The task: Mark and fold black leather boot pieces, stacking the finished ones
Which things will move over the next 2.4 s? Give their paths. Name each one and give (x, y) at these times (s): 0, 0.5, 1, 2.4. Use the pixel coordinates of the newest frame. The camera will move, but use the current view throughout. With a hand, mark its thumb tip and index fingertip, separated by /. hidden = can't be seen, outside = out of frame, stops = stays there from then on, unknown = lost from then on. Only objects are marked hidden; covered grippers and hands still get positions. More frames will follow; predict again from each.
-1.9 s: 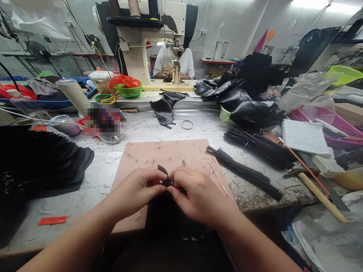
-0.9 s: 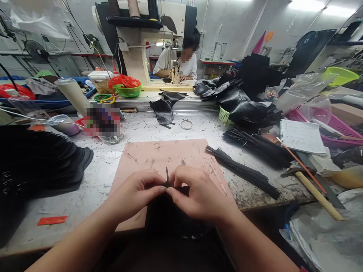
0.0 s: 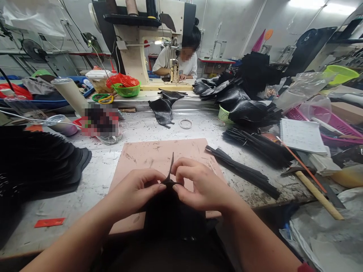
right hand: (178, 187)/(183, 191) (177, 184)/(180, 189) (175, 186)/(178, 188) (170, 183)/(174, 177)

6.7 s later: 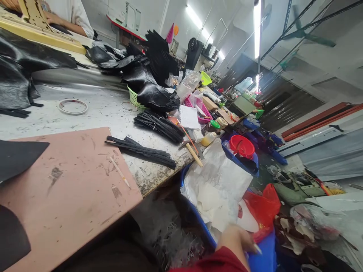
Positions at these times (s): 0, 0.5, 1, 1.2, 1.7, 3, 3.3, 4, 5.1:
stack of white patches: hidden (139, 132) (45, 145) (22, 148) (47, 157) (52, 155) (55, 156) hidden outside

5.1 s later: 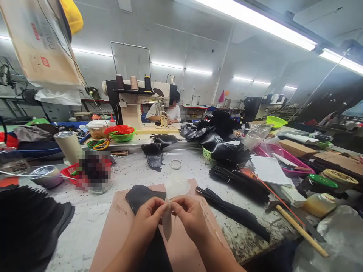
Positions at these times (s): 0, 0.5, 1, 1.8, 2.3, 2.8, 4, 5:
black leather boot piece: (152, 238) (152, 238) (152, 238) (152, 238) (152, 238) (152, 238) outside outside
white reinforcement patch: (167, 219) (138, 204) (143, 205) (147, 205) (139, 224) (144, 233) (157, 228) (160, 245)
white reinforcement patch: hidden hidden hidden (159, 212) (179, 187) hidden hidden hidden
left hand: (170, 204)/(166, 209) (125, 206)/(123, 205) (133, 210)/(131, 209) (151, 209)/(151, 210) (130, 236)/(131, 234) (130, 246)/(129, 249) (155, 236)/(164, 239) (148, 248)/(145, 245)
right hand: (172, 201)/(171, 205) (198, 171)/(197, 171) (174, 184)/(176, 182) (159, 204)/(158, 210) (186, 178)/(185, 180) (160, 239)/(154, 249) (162, 241)/(157, 244) (168, 244)/(167, 238)

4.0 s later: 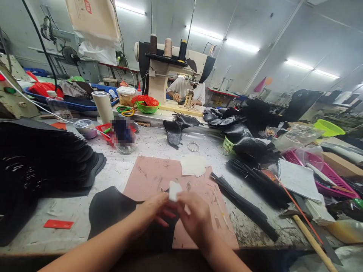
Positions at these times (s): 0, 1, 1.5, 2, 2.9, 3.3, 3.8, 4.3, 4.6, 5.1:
black leather boot piece: (133, 218) (140, 220) (140, 220) (140, 220) (140, 220) (140, 220) (140, 220) (140, 220) (143, 207) (145, 196)
white reinforcement patch: (175, 191) (173, 203) (175, 198) (176, 195) (176, 195) (171, 195) (167, 195) (171, 196) (168, 174) (168, 174)
left hand: (174, 197)/(178, 201) (162, 203)/(160, 200) (165, 197)/(164, 198) (164, 194)/(158, 192) (164, 193)/(157, 189) (163, 194)/(158, 192) (153, 196)/(159, 197) (151, 202)/(159, 198) (151, 191)/(157, 186) (157, 184)/(159, 183)
right hand: (178, 202)/(174, 203) (179, 206)/(179, 201) (183, 201)/(179, 198) (184, 200)/(179, 197) (184, 199)/(179, 198) (177, 198)/(171, 193) (171, 199)/(167, 193) (169, 211)/(169, 189) (197, 174)/(197, 167) (198, 170)/(197, 167)

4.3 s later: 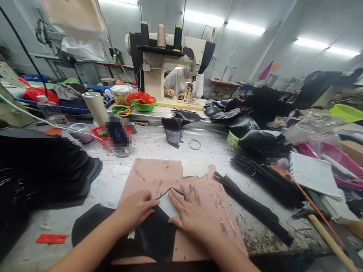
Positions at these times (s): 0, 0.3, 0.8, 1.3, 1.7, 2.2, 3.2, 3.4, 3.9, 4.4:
black leather boot piece: (136, 227) (139, 216) (140, 204) (142, 209) (154, 226) (153, 219) stops
white reinforcement patch: (168, 203) (166, 179) stops
white reinforcement patch: hidden hidden (193, 168) (203, 171) (141, 213) (122, 254) (126, 257) stops
left hand: (149, 209)/(157, 204) (148, 197)/(155, 190) (153, 191)/(156, 189) (116, 261)/(123, 247) (142, 259)/(152, 249) (111, 264)/outside (110, 270)/outside (111, 268)/outside outside outside
right hand: (168, 219)/(167, 194) (197, 175)/(197, 167) (198, 170)/(198, 167) (204, 175)/(197, 170) (150, 220)/(149, 217) (129, 251)/(142, 226) (137, 245)/(134, 247) (138, 245)/(135, 246) stops

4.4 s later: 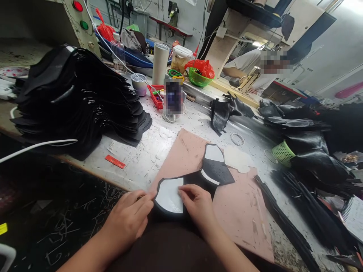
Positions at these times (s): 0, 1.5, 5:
white reinforcement patch: (214, 153) (214, 153) (219, 172)
white reinforcement patch: (170, 195) (171, 189) (163, 157)
left hand: (140, 207)/(153, 207) (148, 205)/(166, 198) (215, 194)/(231, 174)
right hand: (182, 191)/(177, 191) (173, 204)/(181, 177) unknown

